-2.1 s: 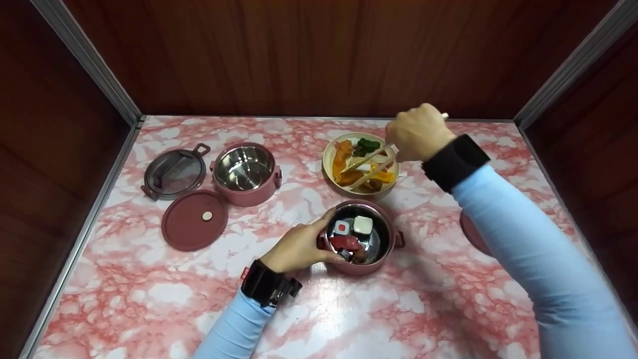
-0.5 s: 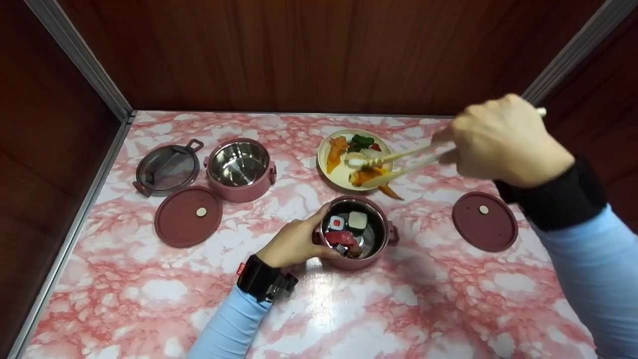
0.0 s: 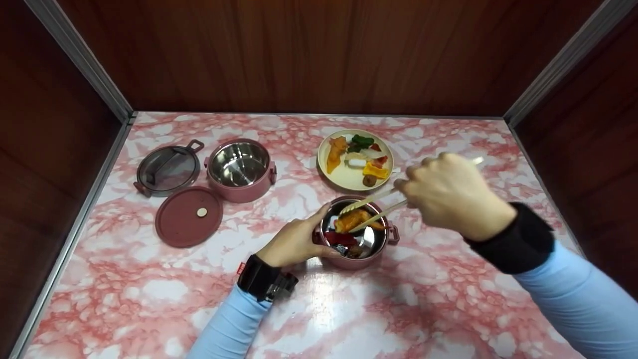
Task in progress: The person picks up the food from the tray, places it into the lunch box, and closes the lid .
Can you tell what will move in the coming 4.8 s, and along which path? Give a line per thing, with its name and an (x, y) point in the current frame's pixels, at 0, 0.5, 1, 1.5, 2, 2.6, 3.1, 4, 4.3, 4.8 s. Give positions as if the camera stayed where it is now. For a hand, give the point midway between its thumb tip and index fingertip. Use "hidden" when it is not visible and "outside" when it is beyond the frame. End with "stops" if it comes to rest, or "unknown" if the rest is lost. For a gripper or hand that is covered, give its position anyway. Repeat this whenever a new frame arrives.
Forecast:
cream kitchen tongs: (397, 196) (369, 204) (385, 194) (420, 169) (424, 192) (411, 194) (407, 193) (400, 193) (400, 193) (414, 194)
orange chicken wing: (354, 220) (340, 225) stops
right hand: (424, 190) (387, 193) (399, 184) (449, 176) (444, 195) (424, 198) (421, 201) (413, 200) (414, 200) (437, 200)

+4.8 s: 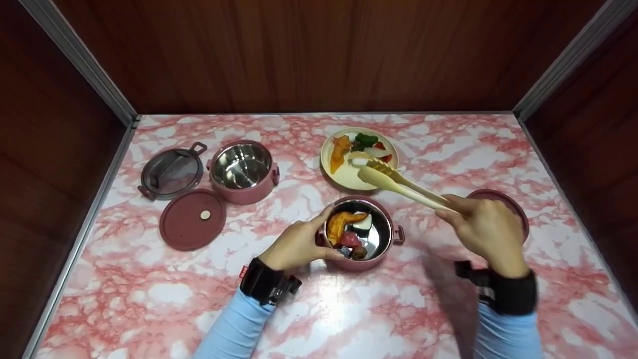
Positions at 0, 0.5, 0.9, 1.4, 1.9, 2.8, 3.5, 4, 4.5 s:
cream kitchen tongs: (419, 193) (427, 233) (421, 234) (421, 231) (429, 193) (429, 187) (423, 189) (421, 189) (419, 176)
brown meatball: (369, 173) (371, 228) (366, 232) (372, 243) stops
yellow pepper slice: (381, 170) (381, 170) (381, 170) (381, 170) (381, 170) (381, 170) (380, 169) (372, 172) (365, 174)
right hand: (443, 200) (455, 234) (441, 234) (443, 229) (455, 201) (449, 191) (441, 193) (440, 199) (438, 179)

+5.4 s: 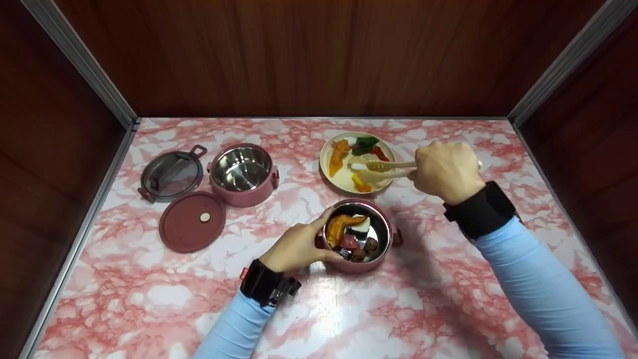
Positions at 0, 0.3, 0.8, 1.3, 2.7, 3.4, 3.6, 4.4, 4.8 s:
cream kitchen tongs: (404, 170) (400, 175) (407, 166) (419, 192) (415, 216) (425, 194) (430, 176) (429, 186) (421, 189)
yellow pepper slice: (361, 182) (355, 179) (354, 177) (361, 211) (364, 240) stops
right hand: (427, 172) (419, 175) (427, 167) (443, 182) (442, 208) (450, 186) (455, 174) (450, 193) (441, 195)

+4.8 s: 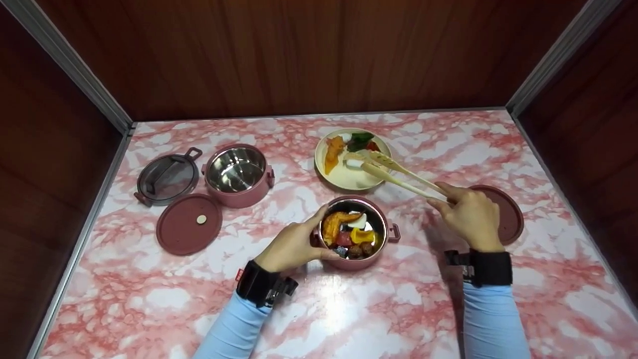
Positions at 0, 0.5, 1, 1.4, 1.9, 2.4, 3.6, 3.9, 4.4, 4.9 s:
cream kitchen tongs: (417, 183) (410, 190) (411, 189) (412, 189) (413, 190) (411, 190) (412, 190) (410, 190) (412, 182) (405, 166)
pink steel-lined lunch box bowl: (237, 175) (237, 175) (237, 175) (240, 175) (244, 183) (259, 213) (273, 230) stops
left hand: (339, 226) (285, 186) (199, 148) (216, 159) (222, 171) (232, 200) (248, 215) stops
right hand: (437, 188) (427, 192) (426, 193) (427, 193) (429, 193) (428, 193) (429, 194) (428, 193) (430, 185) (421, 167)

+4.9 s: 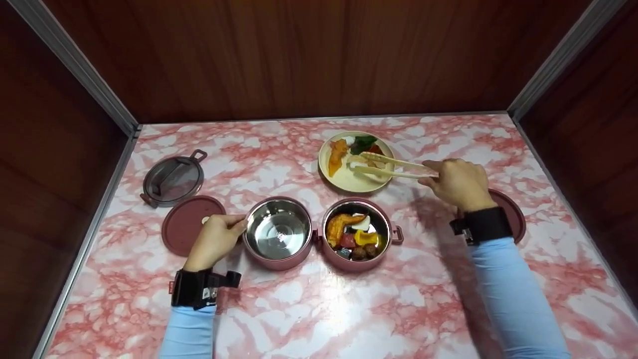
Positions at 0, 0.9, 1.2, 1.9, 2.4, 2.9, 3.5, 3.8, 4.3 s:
cream kitchen tongs: (409, 170) (406, 185) (392, 190) (324, 210) (312, 202) (330, 185) (409, 170) (419, 174) (425, 177)
shrimp sushi: (359, 163) (353, 164) (329, 175) (276, 225) stops
right hand: (424, 170) (425, 188) (410, 191) (344, 201) (332, 193) (350, 178) (429, 176) (437, 179) (439, 180)

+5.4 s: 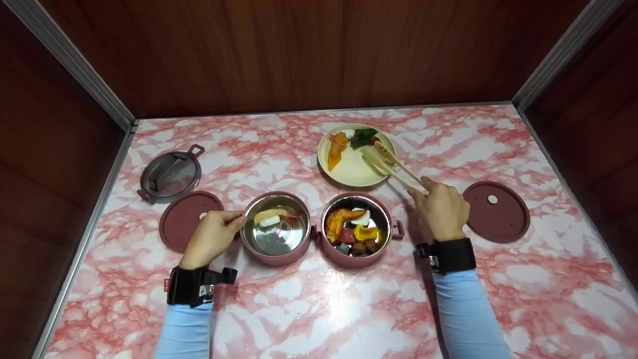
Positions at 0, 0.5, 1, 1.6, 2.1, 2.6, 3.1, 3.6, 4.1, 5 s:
cream kitchen tongs: (407, 177) (408, 176) (397, 170) (318, 220) (311, 232) (314, 229) (363, 188) (396, 171) (381, 156) (393, 161)
white dumpling: (376, 157) (374, 155) (355, 145) (267, 215) (267, 229) stops
right hand: (420, 180) (425, 181) (417, 177) (343, 222) (330, 232) (335, 226) (388, 190) (415, 177) (395, 162) (408, 167)

